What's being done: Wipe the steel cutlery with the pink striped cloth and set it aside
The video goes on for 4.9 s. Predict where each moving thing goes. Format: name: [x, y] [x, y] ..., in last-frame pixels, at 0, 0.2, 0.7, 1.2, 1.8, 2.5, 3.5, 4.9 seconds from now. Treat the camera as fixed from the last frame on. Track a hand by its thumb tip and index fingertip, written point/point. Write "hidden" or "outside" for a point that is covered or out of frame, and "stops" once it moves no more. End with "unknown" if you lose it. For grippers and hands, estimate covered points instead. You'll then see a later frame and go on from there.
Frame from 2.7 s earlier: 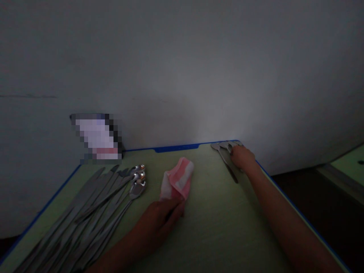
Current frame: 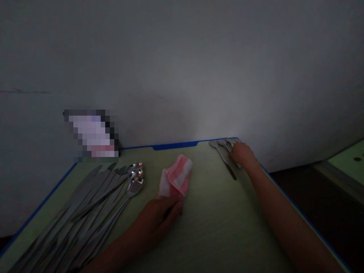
left hand: [182, 207]/[179, 218] [182, 207]/[180, 218] [182, 207]/[179, 218] [182, 207]/[180, 218] [182, 207]/[180, 218] [182, 206]/[179, 218] [183, 207]/[179, 218] [111, 194]/[113, 187]
right hand: [232, 153]/[234, 151] [232, 153]/[234, 151] [230, 153]/[233, 151] [231, 152]/[232, 151] [232, 153]/[233, 151] [226, 150]/[230, 151] [228, 148]/[229, 149] [181, 173]/[178, 162]

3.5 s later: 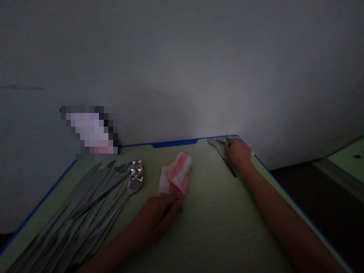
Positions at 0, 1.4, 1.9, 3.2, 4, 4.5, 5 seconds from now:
left hand: [183, 204]/[179, 215] [110, 191]/[112, 184] [105, 197]/[104, 199] [121, 202]/[111, 209] [123, 190]/[118, 194] [118, 188]/[116, 189] [120, 189]/[116, 189]
right hand: [228, 145]/[230, 147] [181, 171]/[178, 159] [181, 172]/[180, 162] unknown

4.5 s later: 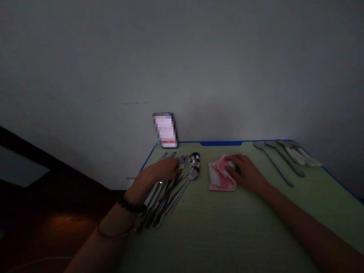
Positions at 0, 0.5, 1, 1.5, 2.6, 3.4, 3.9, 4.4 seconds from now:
round-bowled steel spoon: hidden hidden hidden hidden [177, 165] [179, 166] [185, 160] [233, 173]
left hand: [180, 171]/[178, 172] [182, 172]/[179, 171] [191, 187]/[182, 184] [187, 179]/[179, 186] [179, 163]/[176, 165] [184, 168]/[180, 171] [187, 162]/[183, 166] [227, 186]/[230, 187]

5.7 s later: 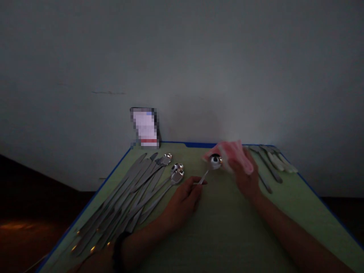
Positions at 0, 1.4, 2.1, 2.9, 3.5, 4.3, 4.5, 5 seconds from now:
pink and white striped cloth: [230, 155] [214, 165] [217, 168] [218, 162] [219, 161] [216, 162] [218, 163] [219, 163]
round-bowled steel spoon: [208, 172] [210, 178] [211, 187] [209, 183] [213, 184] [211, 184] [213, 185] [215, 186]
left hand: [203, 185]/[207, 183] [207, 194]/[213, 192] [209, 196]/[212, 204] [207, 191]/[202, 212] [211, 202]/[205, 215] [210, 200]/[206, 210] [210, 202]/[205, 209] [211, 204]/[205, 211]
right hand: [234, 161]/[233, 159] [224, 163]/[217, 167] [230, 158]/[223, 174] [226, 162]/[223, 162] [233, 156]/[222, 160] [223, 162]/[216, 162] [227, 159]/[219, 165] [225, 160]/[221, 160]

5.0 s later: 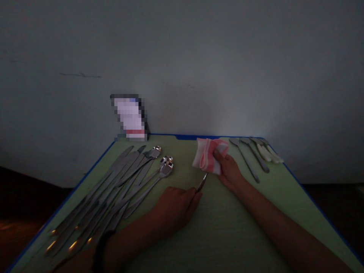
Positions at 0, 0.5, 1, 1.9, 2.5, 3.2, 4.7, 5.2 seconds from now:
pink and white striped cloth: [209, 155] [209, 157] [208, 157] [205, 163] [217, 152] stops
left hand: [200, 196]/[194, 203] [200, 196]/[194, 204] [199, 194]/[193, 205] [198, 191]/[191, 208] [198, 189]/[189, 205] [198, 194]/[193, 209] [201, 196]/[200, 196] [199, 194]/[193, 203]
right hand: [215, 152]/[211, 153] [214, 154]/[209, 153] [213, 153]/[208, 152] [214, 158]/[203, 166] [223, 149]/[217, 154] [221, 149]/[217, 150] stops

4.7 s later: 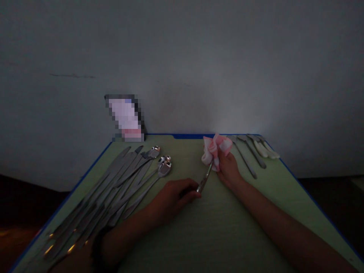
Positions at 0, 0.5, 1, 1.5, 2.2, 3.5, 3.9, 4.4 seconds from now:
pink and white striped cloth: [216, 150] [216, 150] [215, 150] [211, 150] [202, 158] [199, 160] [210, 153] [210, 153]
round-bowled steel spoon: [206, 175] [205, 175] [206, 176] [205, 175] [199, 170] [199, 157] [203, 177] [197, 167]
left hand: [199, 194]/[198, 194] [197, 192]/[192, 201] [199, 197]/[193, 207] [199, 195]/[193, 205] [195, 187]/[191, 194] [196, 186]/[193, 199] [195, 203]/[187, 210] [190, 178]/[195, 181]
right hand: [217, 147]/[213, 148] [217, 147]/[213, 148] [219, 146]/[212, 147] [214, 149]/[210, 153] [203, 158]/[204, 170] [200, 162]/[201, 175] [212, 151]/[209, 153] [210, 155]/[209, 150]

